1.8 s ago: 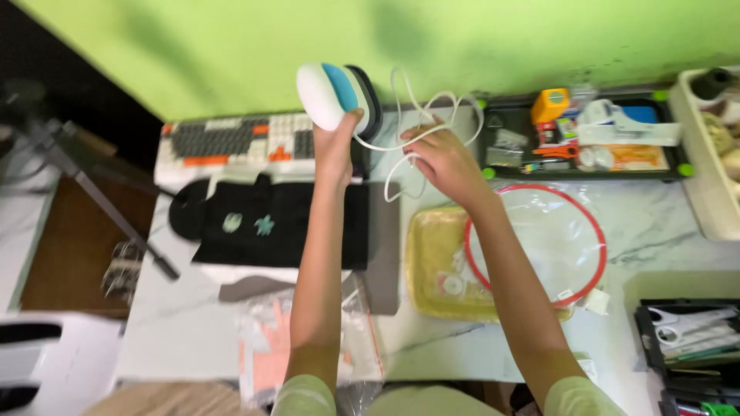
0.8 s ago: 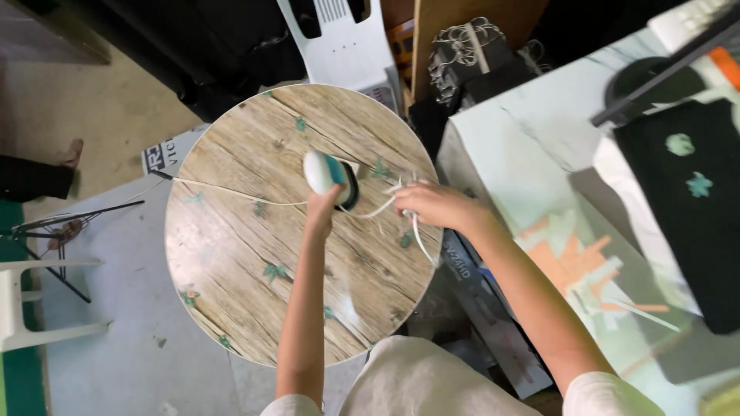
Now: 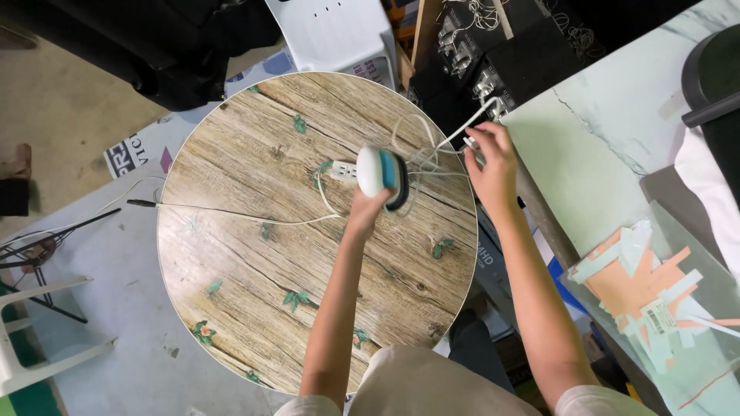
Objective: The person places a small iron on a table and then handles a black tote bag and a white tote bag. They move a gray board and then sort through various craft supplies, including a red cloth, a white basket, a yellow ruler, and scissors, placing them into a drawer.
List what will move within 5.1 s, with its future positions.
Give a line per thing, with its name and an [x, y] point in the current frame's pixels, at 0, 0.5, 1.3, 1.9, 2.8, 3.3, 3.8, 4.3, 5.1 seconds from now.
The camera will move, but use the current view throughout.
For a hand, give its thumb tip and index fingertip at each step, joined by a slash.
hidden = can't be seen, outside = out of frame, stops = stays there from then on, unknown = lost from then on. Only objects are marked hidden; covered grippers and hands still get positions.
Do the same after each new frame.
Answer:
small white and blue iron: [380, 176] [378, 227] [400, 216] [395, 230] [423, 216] [423, 216] [398, 214] [409, 218] [408, 217]
white power strip: [345, 171] [345, 171] [345, 171] [345, 171] [344, 184] [317, 181] stops
left hand: [393, 191]/[380, 174] [390, 238]/[385, 229] [419, 229]/[378, 213] [429, 235]/[383, 218] [370, 205]/[350, 187] [371, 220]/[374, 210] [375, 222]/[380, 217] [387, 227]/[380, 212] [385, 226]/[381, 213]
right hand: [467, 149]/[469, 132] [425, 202]/[433, 189] [435, 180]/[440, 173] [369, 194]/[369, 192] [380, 187]/[380, 184] [378, 190]/[379, 182] [391, 212]/[403, 207] [413, 214]/[419, 211] [411, 213]/[420, 214]

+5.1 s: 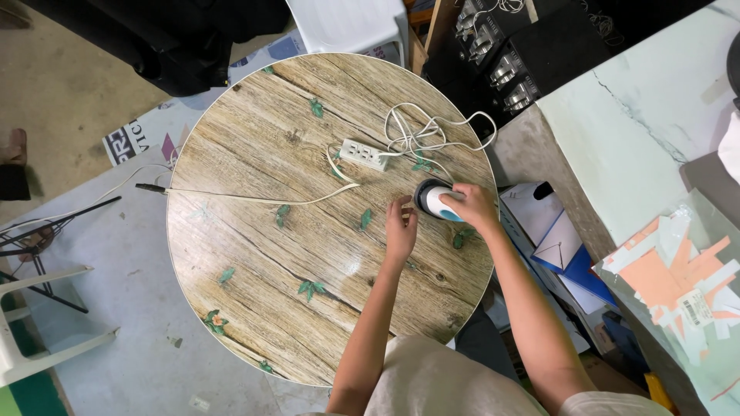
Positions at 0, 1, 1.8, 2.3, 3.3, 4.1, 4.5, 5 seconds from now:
small white and blue iron: [439, 201] [440, 199] [439, 197] [438, 197] [429, 186] [457, 159] stops
white tote bag with fruit patches: [731, 148] [731, 148] [731, 148] [731, 148] [731, 148] [731, 148] [731, 148] outside
left hand: [415, 211]/[410, 198] [413, 209]/[409, 197] [412, 209]/[409, 196] [412, 208]/[409, 194] [410, 205]/[407, 193] [608, 209]/[619, 195] [687, 144]/[668, 155] outside
right hand: [441, 198]/[449, 199] [439, 198]/[450, 198] [436, 196]/[447, 198] [435, 196]/[449, 198] [415, 170]/[433, 179] [633, 237]/[653, 220] outside outside

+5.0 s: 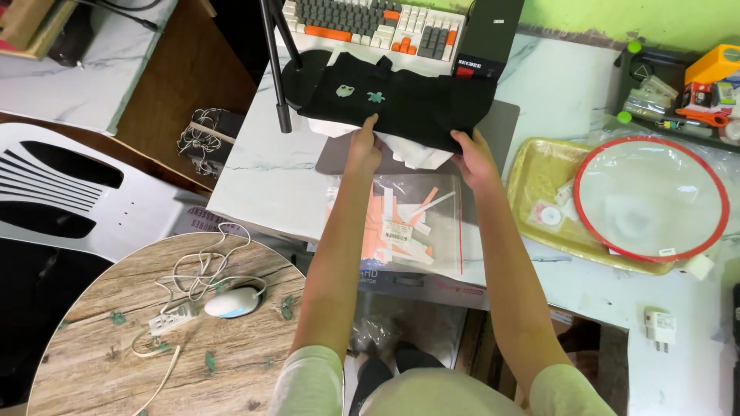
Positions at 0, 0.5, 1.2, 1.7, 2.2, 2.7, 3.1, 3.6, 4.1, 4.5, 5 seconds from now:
white power strip: [173, 319] [173, 319] [173, 319] [173, 319] [173, 319] [173, 319] [173, 319] [173, 319] [164, 311] [147, 318] [106, 308]
black tote bag: [399, 102] [402, 99] outside outside [245, 398] [244, 401] [256, 379] [259, 370] [269, 379] [276, 377] [276, 377]
white tote bag with fruit patches: [410, 150] [407, 181] [362, 317] [281, 362] [304, 331] [306, 335] [322, 328] stops
left hand: [375, 115]/[379, 121] [338, 112]/[346, 92] outside/[122, 407] outside outside outside/[198, 415] [193, 414]/[199, 399] [172, 415]/[184, 400] [174, 389]/[164, 368] [160, 390]/[153, 362] [105, 365]/[112, 348]
right hand: [454, 133]/[454, 126] [471, 163]/[467, 132] outside/[269, 353] [253, 410]/[253, 375] [320, 383]/[322, 376] [288, 412]/[287, 392] [269, 407]/[281, 384] outside/[270, 390] outside/[269, 399] [191, 410]/[190, 385] [132, 356]/[139, 331]

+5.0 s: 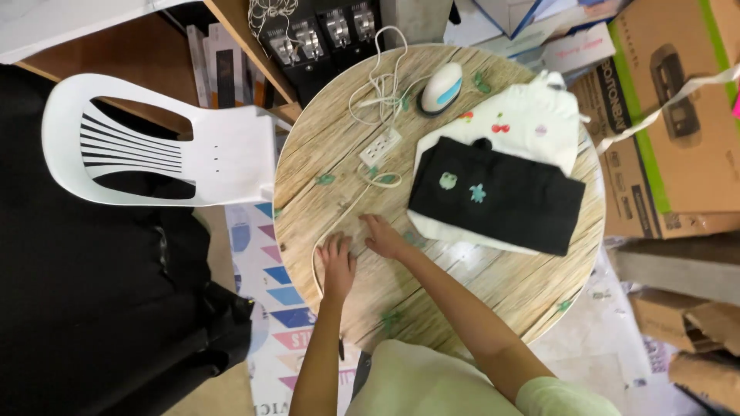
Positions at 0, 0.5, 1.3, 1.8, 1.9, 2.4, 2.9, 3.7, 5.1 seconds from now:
white power strip: [380, 147] [370, 155] [338, 179] [395, 153] [411, 149] [412, 151] [388, 160] [388, 160] [516, 122]
black tote bag: [497, 196] [497, 196] [494, 219] [460, 265] [460, 264] [463, 260] [457, 265] [454, 256] [418, 229]
white tote bag with fruit patches: [520, 127] [520, 127] [525, 161] [505, 204] [505, 203] [511, 200] [496, 194] stops
left hand: [352, 255]/[350, 236] [287, 224]/[288, 209] [348, 210]/[336, 186] [375, 191]/[383, 155] [388, 190]/[399, 154] [385, 165]/[388, 155] [391, 207]/[389, 197] [376, 213]/[377, 196] [306, 199]/[304, 192]
right hand: [368, 241]/[361, 215] [363, 230]/[366, 206] [451, 240]/[456, 228] [423, 261]/[424, 257] [424, 262]/[426, 257] [421, 265]/[430, 255] [467, 262]/[488, 239] [464, 258]/[476, 234] [558, 155]/[533, 151]

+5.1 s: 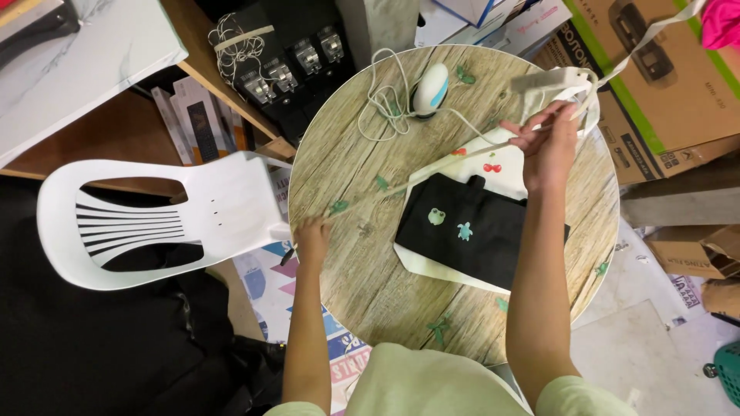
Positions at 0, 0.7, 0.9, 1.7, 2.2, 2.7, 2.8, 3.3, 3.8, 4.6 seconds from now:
small white and blue iron: [430, 90] [430, 90] [430, 90] [430, 90] [430, 90] [410, 109] [407, 112] [423, 93] [421, 60] [421, 60]
white power strip: [549, 80] [446, 120] [433, 120] [419, 125] [413, 129] [400, 154] [398, 157] [355, 138] stops
black tote bag: [480, 231] [480, 231] [480, 231] [480, 231] [480, 231] [480, 231] [480, 231] [480, 231] [480, 231] [469, 205]
white tote bag with fruit patches: [491, 164] [491, 164] [491, 164] [491, 164] [491, 164] [491, 164] [491, 164] [491, 164] [460, 171] [496, 139]
left hand: [329, 223]/[325, 218] [384, 151]/[390, 159] [402, 138]/[404, 139] [357, 173]/[344, 151] [395, 155]/[392, 138] [398, 142]/[389, 129] [392, 140]/[391, 126] [405, 137]/[399, 120] [389, 174]/[388, 167] [430, 212]/[429, 199]
right hand: [577, 106]/[549, 110] [444, 148]/[446, 145] [425, 166]/[429, 165] [393, 190]/[393, 182] [422, 153]/[432, 127] [427, 105]/[408, 85] [422, 104]/[402, 88] [440, 91]/[420, 69] [457, 193]/[477, 146] [501, 162]/[502, 153]

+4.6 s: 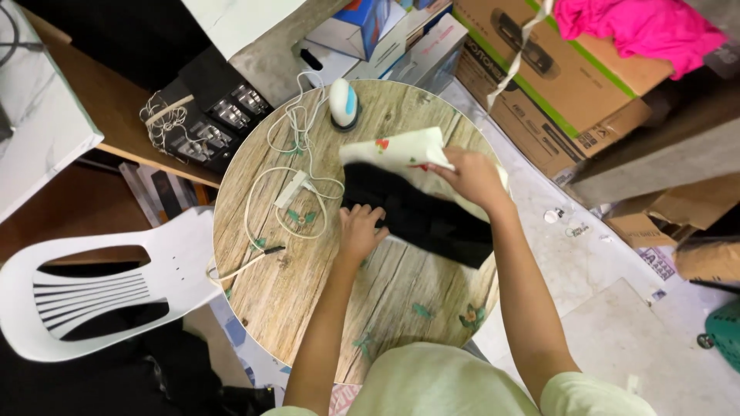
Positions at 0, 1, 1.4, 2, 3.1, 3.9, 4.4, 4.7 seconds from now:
black tote bag: [416, 217] [386, 195] stops
white tote bag with fruit patches: [416, 154] [540, 110] [609, 29] outside outside outside stops
left hand: [386, 230]/[381, 218] [451, 120]/[480, 107] [544, 50]/[534, 48] outside outside outside outside outside
right hand: [429, 173]/[431, 163] [563, 91]/[540, 98] [638, 31]/outside outside outside outside outside outside

